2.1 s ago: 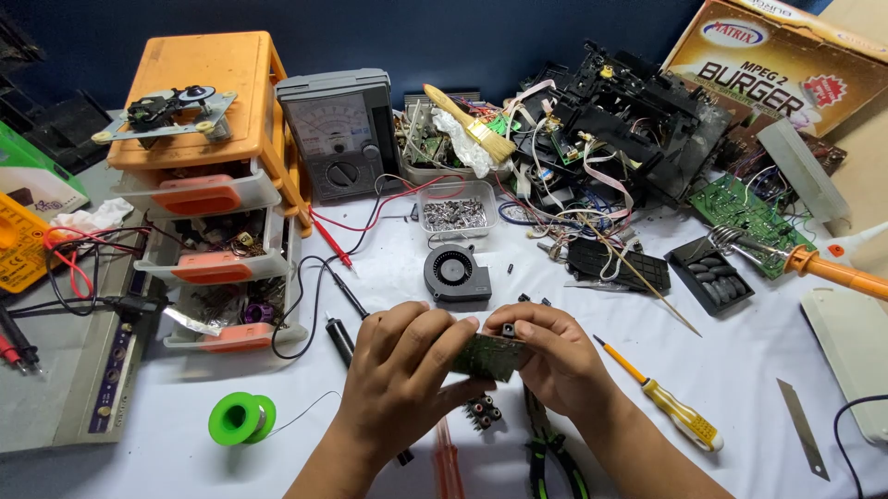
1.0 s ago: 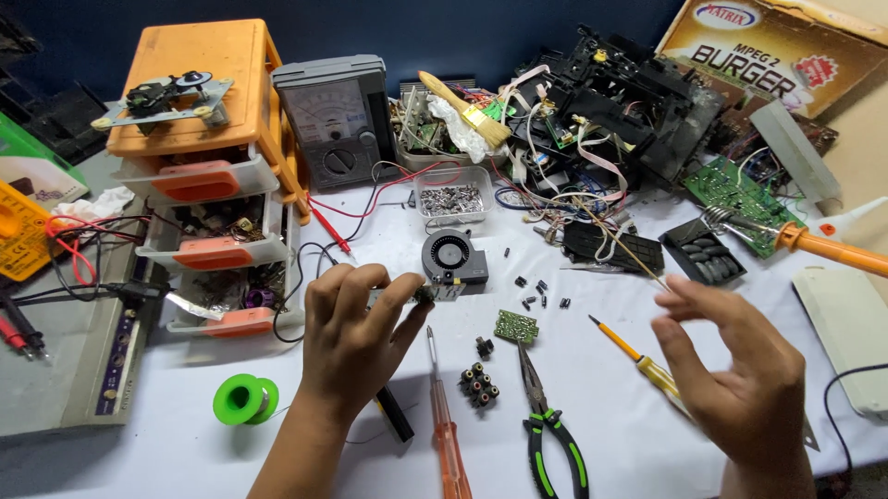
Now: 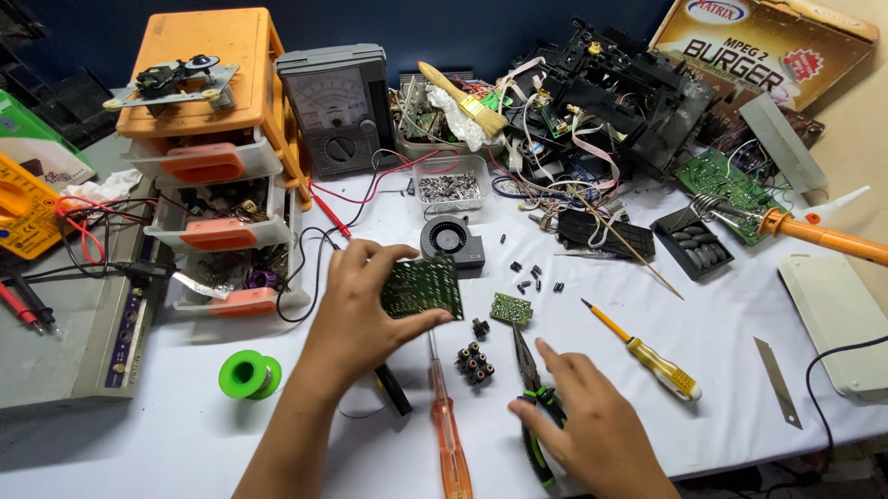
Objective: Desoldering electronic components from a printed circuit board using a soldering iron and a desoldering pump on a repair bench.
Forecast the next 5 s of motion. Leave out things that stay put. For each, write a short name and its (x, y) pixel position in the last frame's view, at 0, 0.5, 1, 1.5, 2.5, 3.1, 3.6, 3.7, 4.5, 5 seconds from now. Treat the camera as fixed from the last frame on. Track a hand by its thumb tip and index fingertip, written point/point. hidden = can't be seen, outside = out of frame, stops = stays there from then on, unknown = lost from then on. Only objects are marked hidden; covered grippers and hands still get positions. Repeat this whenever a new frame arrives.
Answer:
large green circuit board: (420, 288) (428, 284) (446, 276) (442, 275) (434, 276) stops
black and yellow desoldering pump: (387, 378) (387, 378) (387, 378) (387, 378) (387, 378) (379, 346) (237, 229) (246, 232) (242, 261) (284, 265)
orange-handled soldering iron: (787, 226) (787, 226) (787, 226) (787, 226) (787, 226) (787, 233) (824, 237) (844, 239) (644, 219) (606, 241)
left hand: (447, 318)/(419, 259) (445, 312)/(418, 257) (451, 302)/(441, 249) (441, 297)/(431, 244) (335, 392)/(377, 359) (347, 363)/(382, 342) (227, 244)/(229, 212) (228, 239)/(236, 209) (245, 276)/(257, 228) (333, 291)/(327, 248)
right hand: (517, 408)/(540, 343) (514, 312)/(506, 284) (479, 272)/(473, 245) (483, 270)/(475, 242) (752, 329)/(763, 319) (840, 255)/(836, 260) (862, 248)/(849, 241) (867, 256)/(866, 244) (659, 213)/(649, 202) (611, 232)/(599, 227)

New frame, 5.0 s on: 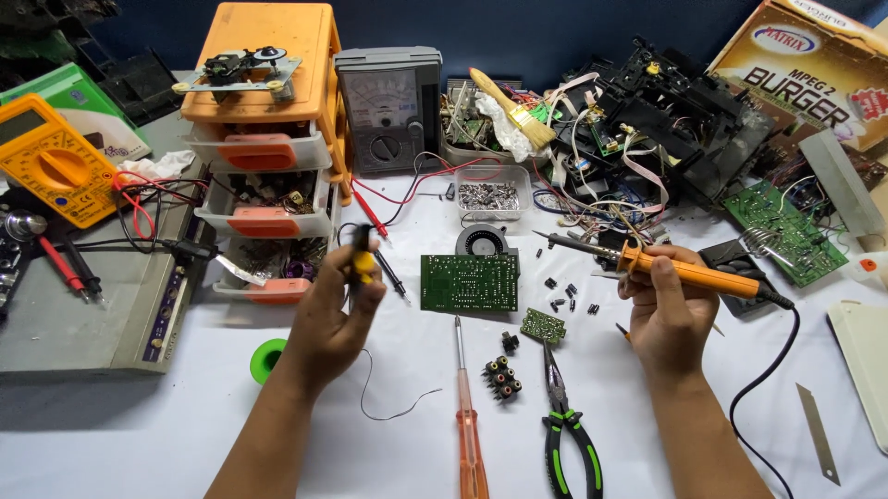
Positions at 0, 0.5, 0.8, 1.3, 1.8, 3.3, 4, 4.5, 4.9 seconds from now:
black and yellow desoldering pump: (362, 261) (409, 345) (359, 252) (431, 218) (438, 232) (436, 239) (432, 235) (428, 231) (427, 201)
orange-handled soldering iron: (655, 265) (672, 262) (651, 266) (623, 273) (616, 273) (609, 274) (604, 256) (598, 241) (601, 244)
left hand: (377, 288)/(374, 244) (411, 352)/(412, 344) (389, 274)/(391, 258) (435, 224)/(430, 193) (443, 248)/(443, 218) (443, 251)/(444, 216) (442, 248)/(442, 213) (439, 246)/(440, 211) (435, 218)/(433, 193)
right hand: (661, 256)/(648, 250) (677, 255)/(670, 251) (658, 260)/(650, 255) (627, 271)/(617, 263) (622, 270)/(609, 266) (615, 273)/(605, 269) (609, 251)/(601, 250) (599, 234)/(591, 233) (610, 238)/(599, 238)

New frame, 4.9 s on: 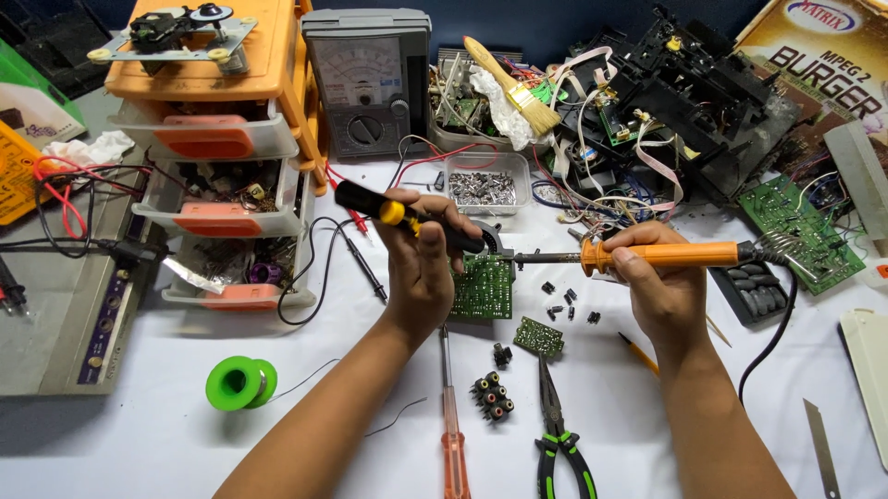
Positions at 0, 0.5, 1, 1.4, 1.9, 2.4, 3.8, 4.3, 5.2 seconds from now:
black and yellow desoldering pump: (412, 220) (430, 220) (425, 218) (425, 219) (436, 233) (435, 234) (450, 246) (448, 243) (444, 105)
orange-handled soldering iron: (613, 256) (617, 266) (618, 268) (616, 268) (615, 267) (618, 270) (619, 269) (620, 269) (653, 260)
left hand: (422, 230)/(420, 197) (437, 233)/(440, 196) (433, 232)/(435, 194) (434, 234)/(441, 195) (447, 246)/(455, 206) (444, 246)/(452, 208) (465, 261)/(469, 228) (464, 257)/(470, 231) (382, 78)/(451, 102)
right hand: (623, 248)/(610, 246) (628, 261)/(618, 257) (632, 266)/(622, 259) (629, 267)/(619, 259) (627, 266)/(617, 261) (629, 268)/(619, 263) (630, 268)/(620, 262) (632, 267)/(623, 261) (661, 255)/(651, 252)

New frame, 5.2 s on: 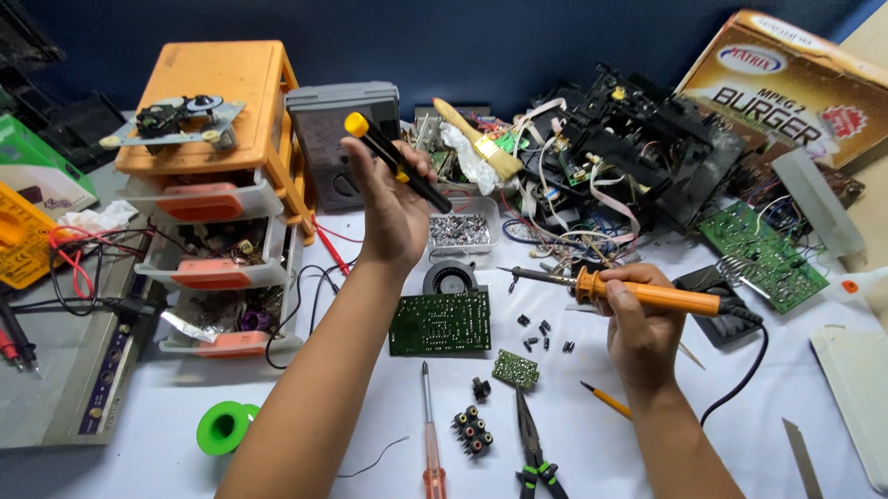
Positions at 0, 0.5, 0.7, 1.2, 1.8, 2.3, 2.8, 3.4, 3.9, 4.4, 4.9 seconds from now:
black and yellow desoldering pump: (401, 166) (413, 173) (410, 178) (391, 165) (393, 273) (406, 276) stops
orange-handled soldering iron: (608, 290) (607, 288) (606, 289) (601, 292) (594, 298) (587, 297) stops
left hand: (345, 149)/(409, 162) (385, 148)/(415, 170) (393, 159)/(415, 174) (404, 165)/(402, 148) (400, 287)/(406, 257) (420, 288)/(425, 264) stops
right hand: (614, 285)/(606, 282) (613, 284)/(603, 280) (614, 285)/(604, 280) (607, 288)/(598, 283) (598, 291)/(590, 290) (594, 291)/(585, 292) stops

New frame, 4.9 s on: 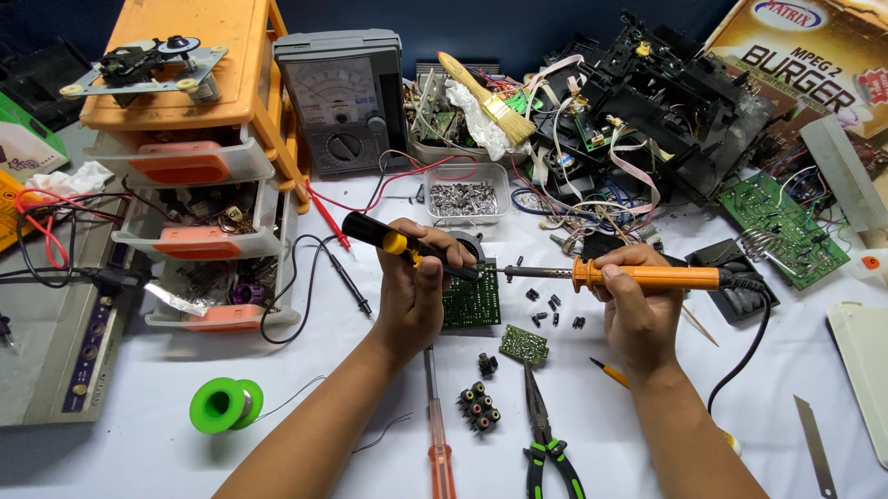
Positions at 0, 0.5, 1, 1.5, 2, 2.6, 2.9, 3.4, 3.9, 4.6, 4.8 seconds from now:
black and yellow desoldering pump: (411, 248) (411, 248) (410, 247) (419, 245) (431, 248) (426, 235) (401, 172) (427, 143) (415, 130) (393, 251) (406, 253)
orange-handled soldering iron: (605, 274) (601, 275) (604, 275) (604, 274) (605, 275) (629, 269) (631, 269) (632, 271) (630, 270) (605, 278) (604, 277)
left hand: (424, 263)/(429, 238) (423, 262)/(429, 237) (422, 260)/(429, 237) (436, 258)/(437, 225) (450, 265)/(451, 237) (440, 248)/(437, 206) (403, 178)/(416, 156) (376, 108)/(433, 144) (407, 121)/(427, 127) (396, 271)/(406, 231) (414, 273)/(423, 238)
right hand: (609, 268)/(602, 269) (608, 266)/(599, 267) (609, 268)/(601, 268) (609, 267)/(601, 267) (609, 268)/(600, 267) (635, 264)/(629, 266) (635, 262)/(631, 265) (638, 263)/(630, 265) (636, 265)/(628, 265) (611, 271)/(603, 271) (610, 270)/(601, 270)

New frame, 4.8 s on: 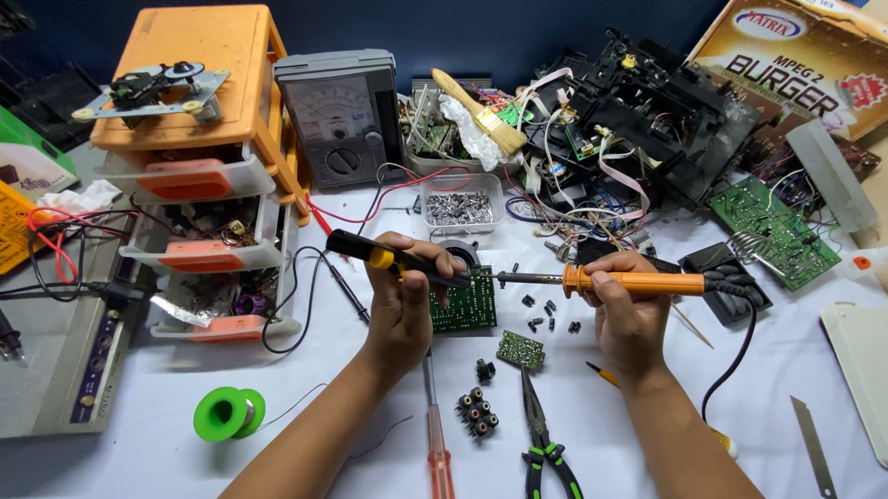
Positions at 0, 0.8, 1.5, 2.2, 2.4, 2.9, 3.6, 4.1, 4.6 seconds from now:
black and yellow desoldering pump: (400, 261) (407, 260) (406, 259) (407, 259) (405, 258) (405, 259) (415, 243) (422, 245) (427, 246)
left hand: (408, 279)/(416, 246) (418, 275)/(426, 248) (417, 276)/(425, 249) (416, 275)/(424, 247) (414, 275)/(424, 247) (413, 274)/(423, 249) (429, 260)/(429, 217) (436, 260)/(441, 228) (445, 262)/(449, 235)

